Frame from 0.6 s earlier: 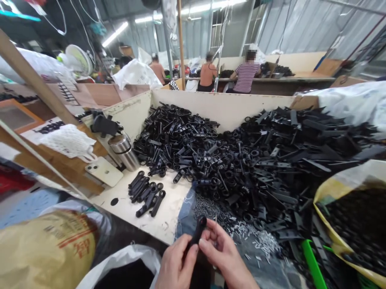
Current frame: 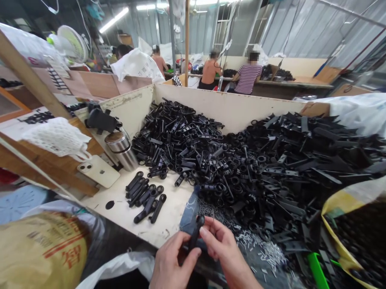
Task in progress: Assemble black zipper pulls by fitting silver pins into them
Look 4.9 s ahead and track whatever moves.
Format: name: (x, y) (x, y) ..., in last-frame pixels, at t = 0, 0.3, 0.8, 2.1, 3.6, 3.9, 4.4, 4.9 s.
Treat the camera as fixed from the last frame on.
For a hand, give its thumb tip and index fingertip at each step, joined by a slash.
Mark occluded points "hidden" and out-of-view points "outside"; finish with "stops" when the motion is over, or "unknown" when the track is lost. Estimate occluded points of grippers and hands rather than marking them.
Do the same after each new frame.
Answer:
black ring-ended zipper pull: (196, 232) (192, 231) (188, 226) (188, 178) (228, 255) (229, 263) (234, 273) (237, 286)
left hand: (198, 246)/(195, 246) (194, 243)/(189, 245) (187, 236)/(187, 232) (213, 187)/(216, 187) (235, 260)/(236, 262) (234, 266)/(235, 274) (233, 288)/(239, 273) outside/(240, 283)
right hand: (201, 226)/(197, 220) (198, 220)/(192, 221) (197, 219)/(193, 218) (239, 193)/(233, 194) (248, 262)/(238, 264) (247, 267)/(244, 266) (245, 279)/(241, 273) outside

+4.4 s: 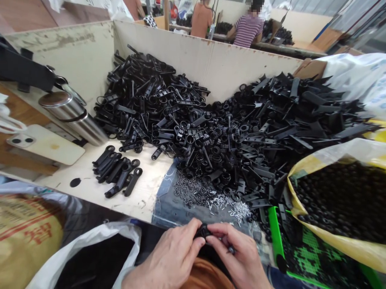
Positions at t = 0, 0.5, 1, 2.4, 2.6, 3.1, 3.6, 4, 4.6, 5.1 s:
black ring-ended zipper pull: (201, 233) (203, 242) (204, 249) (202, 235) (202, 237) (205, 246) (202, 241) (201, 244) (201, 249) (181, 212)
thin metal pick tool: (229, 248) (233, 258) (235, 269) hidden hidden hidden hidden hidden hidden hidden
left hand: (199, 245)/(206, 231) (202, 253)/(207, 238) (205, 258)/(210, 252) (212, 239)/(203, 230) (211, 238)/(199, 225) (214, 244)/(208, 241) (215, 239)/(208, 236) (216, 238)/(208, 235) (215, 241)/(212, 243) (183, 213)/(181, 215)
right hand: (211, 237)/(208, 231) (212, 247)/(211, 247) (214, 256)/(213, 253) (212, 220)/(201, 217) (208, 231)/(201, 217) (216, 240)/(205, 227) (215, 237)/(205, 217) (212, 236)/(203, 217) (212, 240)/(203, 221) (220, 220)/(212, 218)

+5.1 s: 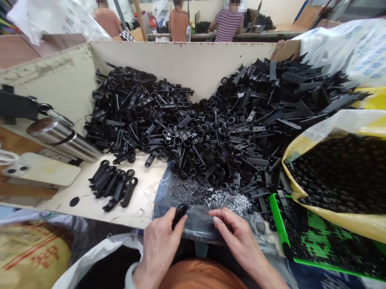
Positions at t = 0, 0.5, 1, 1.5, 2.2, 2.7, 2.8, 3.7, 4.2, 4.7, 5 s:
black ring-ended zipper pull: (179, 216) (183, 220) (179, 212) (164, 220) (168, 220) (174, 217) (174, 218) (196, 225) (195, 223) (194, 222) (190, 225)
thin metal pick tool: hidden (214, 214) (200, 211) (219, 211) (207, 215) (205, 215) (205, 217) hidden hidden (198, 234) (194, 241)
left hand: (181, 217)/(179, 218) (180, 221)/(186, 225) (179, 214)/(179, 219) (176, 216)/(174, 227) (180, 213)/(183, 223) (186, 209)/(185, 226) (187, 209)/(186, 226) (205, 234)/(203, 216) (194, 237)/(189, 215) (194, 228)/(197, 222) (191, 230)/(192, 224)
right hand: (216, 217)/(209, 216) (215, 212)/(211, 217) (203, 211)/(197, 212) (214, 207)/(209, 211) (192, 211)/(191, 216) (192, 213)/(190, 219) (193, 214)/(189, 220) (206, 224)/(202, 223) (202, 222)/(199, 222) (203, 230)/(195, 229) (202, 236)/(191, 228)

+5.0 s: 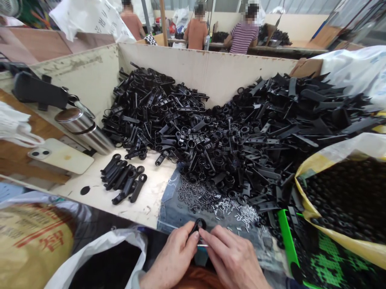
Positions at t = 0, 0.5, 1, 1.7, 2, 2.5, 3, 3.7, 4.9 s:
black ring-ended zipper pull: (197, 228) (194, 229) (195, 228) (194, 229) (194, 228) (179, 210) (185, 213) (175, 218) (188, 224)
flat black plastic lever piece: hidden hidden hidden hidden hidden hidden hidden (183, 233) (195, 224)
thin metal pick tool: (203, 245) (203, 235) (201, 235) (199, 235) (199, 233) (227, 186) (242, 172) hidden hidden
left hand: (198, 233)/(199, 228) (194, 232)/(193, 224) (194, 233)/(193, 224) (198, 230)/(200, 229) (200, 229)/(199, 228) (183, 207)/(185, 208) (192, 205)/(193, 201) (176, 218)/(183, 206) (191, 231)/(190, 208)
right hand: (211, 242)/(200, 232) (218, 245)/(202, 231) (214, 240)/(202, 232) (213, 244)/(201, 232) (212, 245)/(200, 235) (236, 183)/(230, 186) (238, 174)/(243, 180) (181, 227)/(180, 226) (189, 224)/(200, 220)

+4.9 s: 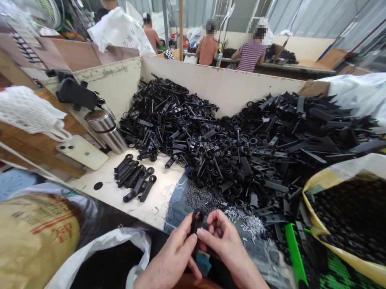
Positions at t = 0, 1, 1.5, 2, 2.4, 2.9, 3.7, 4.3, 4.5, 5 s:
black ring-ended zipper pull: (196, 226) (204, 235) (207, 227) (187, 224) (154, 191) (162, 186) (158, 188) (155, 190) stops
black ring-ended zipper pull: (171, 161) (171, 161) (171, 161) (171, 161) (171, 161) (171, 161) (178, 170) (179, 218) (203, 235) (218, 241)
thin metal pick tool: hidden hidden hidden hidden (158, 170) (174, 171) (243, 172) hidden hidden hidden
left hand: (199, 233)/(198, 212) (205, 240)/(197, 205) (202, 234)/(206, 248) (181, 232)/(185, 230) (145, 200)/(147, 192) (163, 182)/(164, 175) (173, 173)/(176, 176) (192, 200)/(195, 197) (211, 216)/(215, 224) (230, 247)/(227, 231)
right hand: (198, 226)/(207, 224) (203, 232)/(204, 233) (203, 223)/(205, 232) (184, 214)/(190, 222) (161, 172)/(161, 163) (176, 175)/(172, 174) (245, 175)/(241, 175) (228, 206)/(230, 206) (216, 225)/(214, 205) (227, 245)/(222, 232)

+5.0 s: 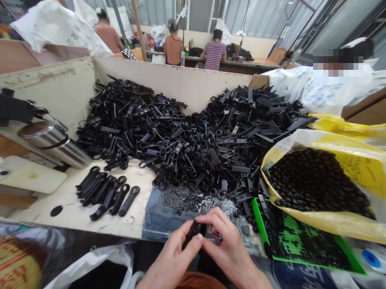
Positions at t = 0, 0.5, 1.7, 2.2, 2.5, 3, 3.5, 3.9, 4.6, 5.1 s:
black ring-ended zipper pull: (192, 234) (209, 235) (203, 231) (202, 235) (203, 237) (202, 250) (174, 227) (153, 215) (158, 216) (164, 223)
thin metal pick tool: hidden hidden (222, 232) (224, 231) (224, 235) (204, 234) (184, 233) (178, 215) (197, 216) (197, 222)
left hand: (202, 236)/(202, 221) (212, 239)/(210, 225) (195, 241)/(204, 226) (213, 243)/(207, 233) (209, 242)/(203, 232) (212, 248)/(211, 243) (178, 230)/(181, 230) (158, 215)/(159, 218) (172, 213)/(171, 221) (180, 218)/(179, 226)
right hand: (202, 234)/(195, 224) (218, 241)/(211, 221) (207, 230)/(200, 219) (209, 223)/(199, 221) (206, 233)/(199, 224) (209, 241)/(200, 230) (191, 237)/(186, 222) (181, 212)/(181, 219) (181, 213)/(178, 219) (182, 219)/(180, 228)

